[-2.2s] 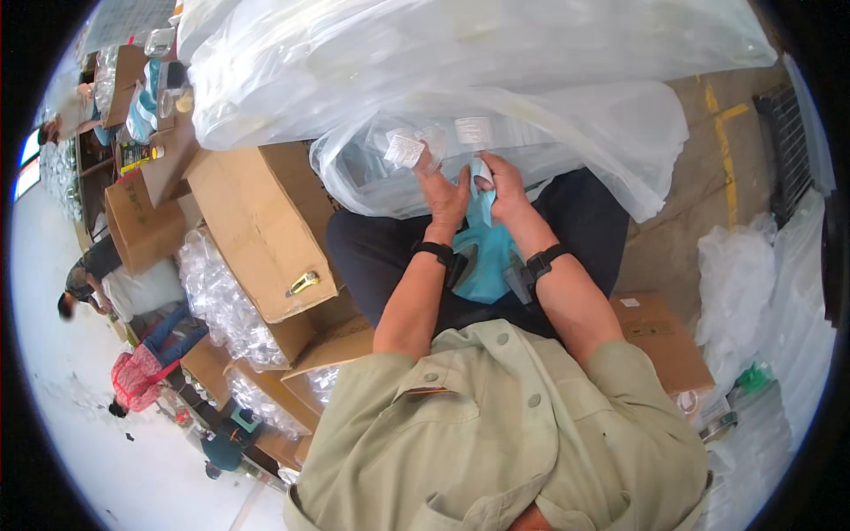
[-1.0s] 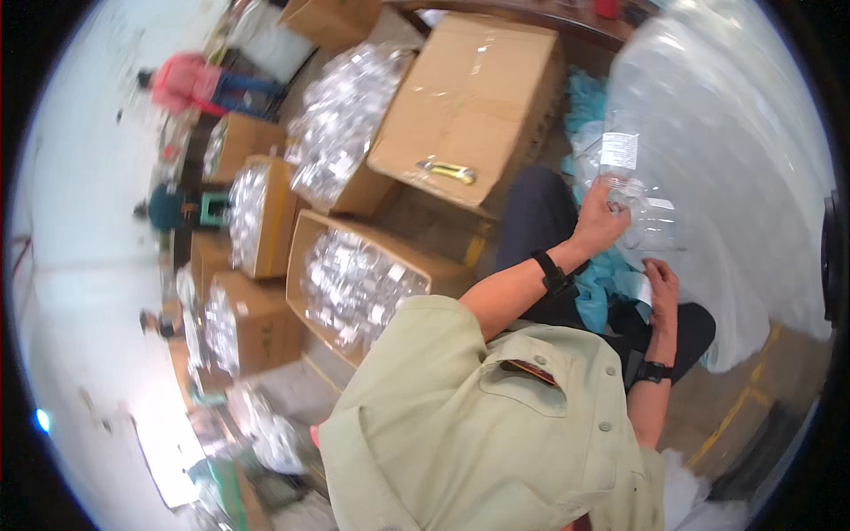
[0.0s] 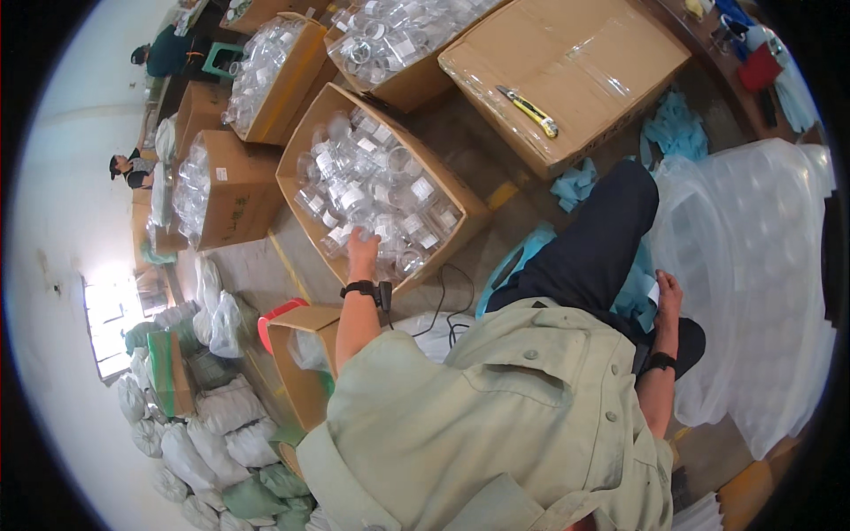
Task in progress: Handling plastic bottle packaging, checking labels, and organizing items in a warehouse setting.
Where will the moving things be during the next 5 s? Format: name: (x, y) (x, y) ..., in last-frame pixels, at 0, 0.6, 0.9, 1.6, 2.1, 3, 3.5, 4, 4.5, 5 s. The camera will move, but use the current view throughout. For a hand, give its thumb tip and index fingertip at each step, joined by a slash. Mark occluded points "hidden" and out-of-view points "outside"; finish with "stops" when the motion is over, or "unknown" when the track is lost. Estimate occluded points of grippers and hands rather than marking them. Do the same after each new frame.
long blue backing strip with white labels: (651, 295) (654, 308) (681, 372) (680, 395) (671, 398) (728, 452) (790, 427) hidden (783, 101) (739, 55)
opened translucent plastic bag of bottles: (693, 285) (693, 285) (687, 293) (686, 292) (670, 289) (760, 266) (692, 124) (521, 38) outside outside
left hand: (376, 234)/(358, 225) (617, 192)/(625, 155) (672, 207)/(682, 167) (664, 186)/(672, 140) (663, 174)/(670, 160) unknown
right hand: (661, 273)/(657, 272) (671, 292)/(670, 288) (701, 376)/(707, 374) (691, 409)/(707, 434) (688, 410)/(694, 418) unknown

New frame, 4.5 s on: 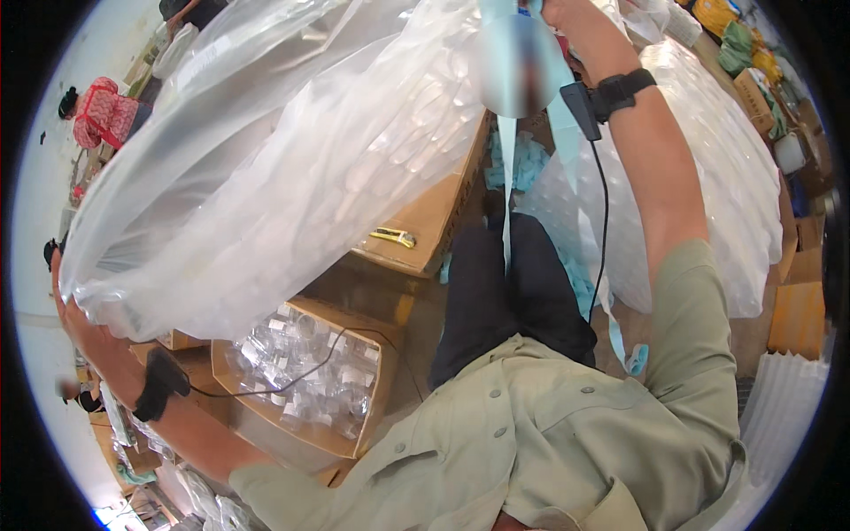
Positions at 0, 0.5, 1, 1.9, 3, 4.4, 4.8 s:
long blue backing strip with white labels: (531, 80) (500, 76) (483, 90) (445, 187) (459, 225) (444, 250) (449, 249)
opened translucent plastic bag of bottles: (292, 166) (319, 137) (345, 148) (364, 118) (393, 141) (381, 157) (380, 155)
left hand: (71, 285)/(68, 255) (144, 204)/(134, 181) (223, 203)/(216, 183) (219, 182)/(215, 167) (281, 191)/(285, 164) (286, 233)/(283, 217) (291, 241)/(288, 221)
right hand: outside outside outside (371, 154)/(364, 151) (395, 214)/(371, 196) (355, 286)/(343, 273) (371, 278)/(353, 263)

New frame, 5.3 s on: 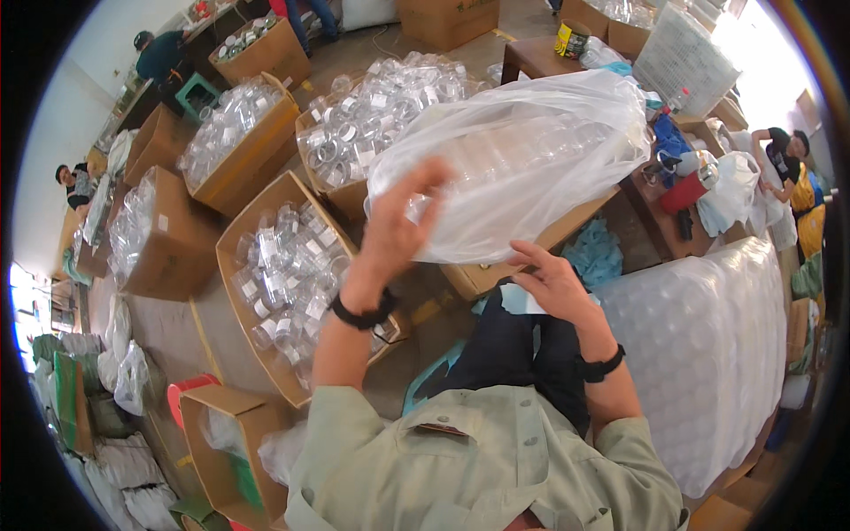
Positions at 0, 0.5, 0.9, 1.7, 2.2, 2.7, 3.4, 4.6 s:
long blue backing strip with white labels: (521, 300) (539, 328) (555, 341) (576, 313) (578, 298) (593, 294) (557, 319) (539, 320)
white sticker label: hidden hidden hidden hidden hidden hidden (579, 322) (540, 309)
left hand: (435, 204)/(440, 171) (636, 529)/outside outside (438, 362)/(440, 355) (449, 375)/(446, 375) (454, 319)/(450, 311) (542, 319)/(553, 271) (527, 304)/(531, 284)
right hand: (515, 282)/(511, 245) (543, 316)/(544, 282) (554, 324)/(555, 290) (587, 289)/(583, 271) (569, 281)/(564, 268) (592, 275)/(590, 254) (571, 303)/(569, 265) (544, 303)/(541, 270)

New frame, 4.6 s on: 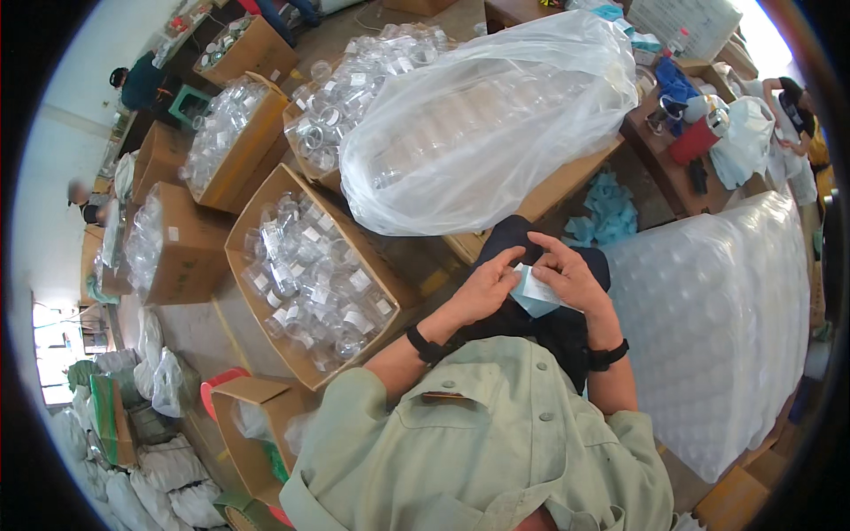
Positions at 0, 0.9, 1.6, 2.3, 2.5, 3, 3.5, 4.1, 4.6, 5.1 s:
long blue backing strip with white labels: (534, 292) (554, 272) (559, 278) (567, 282) (566, 282) (560, 283) (545, 266) (558, 284) (560, 275) (550, 272)
white sticker label: (527, 283) (360, 166) (350, 168) (362, 163) (366, 162) (375, 158) stops
white sticker label: hidden hidden hidden hidden hidden (563, 284) (544, 264) (558, 283) (525, 266) (386, 148)
left hand: (519, 276)/(525, 253) (345, 165)/(330, 150) (334, 158)/(311, 128) (356, 149)/(332, 119) (379, 145)/(342, 121) (485, 220)/(481, 189) (518, 252)/(523, 225) (554, 280)/(557, 269) (520, 262)/(527, 247) (363, 144)/(351, 111)
right hand: (538, 274)/(533, 238) (571, 276)/(568, 254) (571, 276)/(567, 255) (570, 275)/(566, 254) (569, 275)/(566, 254) (558, 270)/(552, 241) (570, 270)/(567, 232) (561, 278)/(555, 242) (576, 273)/(570, 237) (576, 272)/(571, 248)

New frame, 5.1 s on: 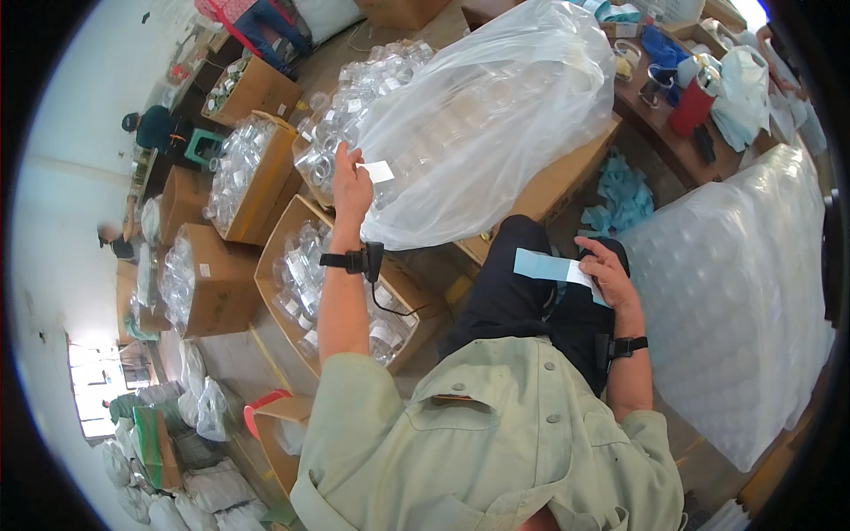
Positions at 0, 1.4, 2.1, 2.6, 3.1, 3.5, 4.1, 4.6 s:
long blue backing strip with white labels: (558, 269) (554, 277) (567, 279) (580, 273) (562, 276) (557, 276) (589, 276) (580, 280)
white sticker label: (377, 171) (403, 153) stops
white sticker label: (579, 273) (562, 280) (572, 281) (584, 275) (563, 276) (569, 279) (585, 272) (570, 275)
left hand: (359, 170)/(344, 141) (436, 172)/(415, 146) outside (568, 259)/(567, 215) (538, 271)/(541, 231) (316, 8)/outside (572, 244)/(577, 210) (568, 259)/(577, 231)
right hand: (582, 267)/(577, 242) (563, 272)/(555, 247) (571, 275)/(567, 244) (585, 263)/(583, 218) (582, 282)/(581, 238) (579, 282)/(577, 245) (593, 267)/(593, 227) (594, 282)/(594, 236)

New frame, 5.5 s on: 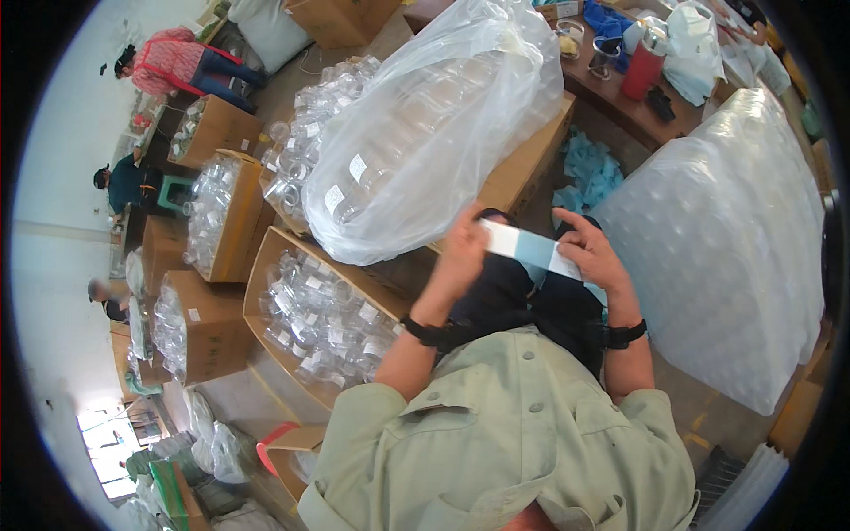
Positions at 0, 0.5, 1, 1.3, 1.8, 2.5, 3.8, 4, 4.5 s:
long blue backing strip with white labels: (545, 252) (569, 261) (568, 259) (570, 257) (561, 256) (562, 263) (520, 265) (520, 259) (551, 273)
white sticker label: (499, 239) (368, 154) (373, 149) (377, 146) (382, 142) hidden (383, 142) stops
left hand: (486, 231)/(481, 207) (348, 149)/(330, 118) (367, 144)/(347, 114) (405, 132)/(365, 114) (429, 140)/(397, 111) (406, 134)/(381, 100) (491, 255)/(491, 217) (495, 247)/(488, 213) (537, 270)/(538, 252)
right hand: (562, 251)/(557, 214) (577, 252)/(572, 218) (577, 250)/(573, 217) (575, 242)/(571, 211) (568, 248)/(563, 215) (569, 253)/(564, 220) (549, 260)/(535, 217) (547, 259)/(536, 216) (544, 261)/(534, 223)

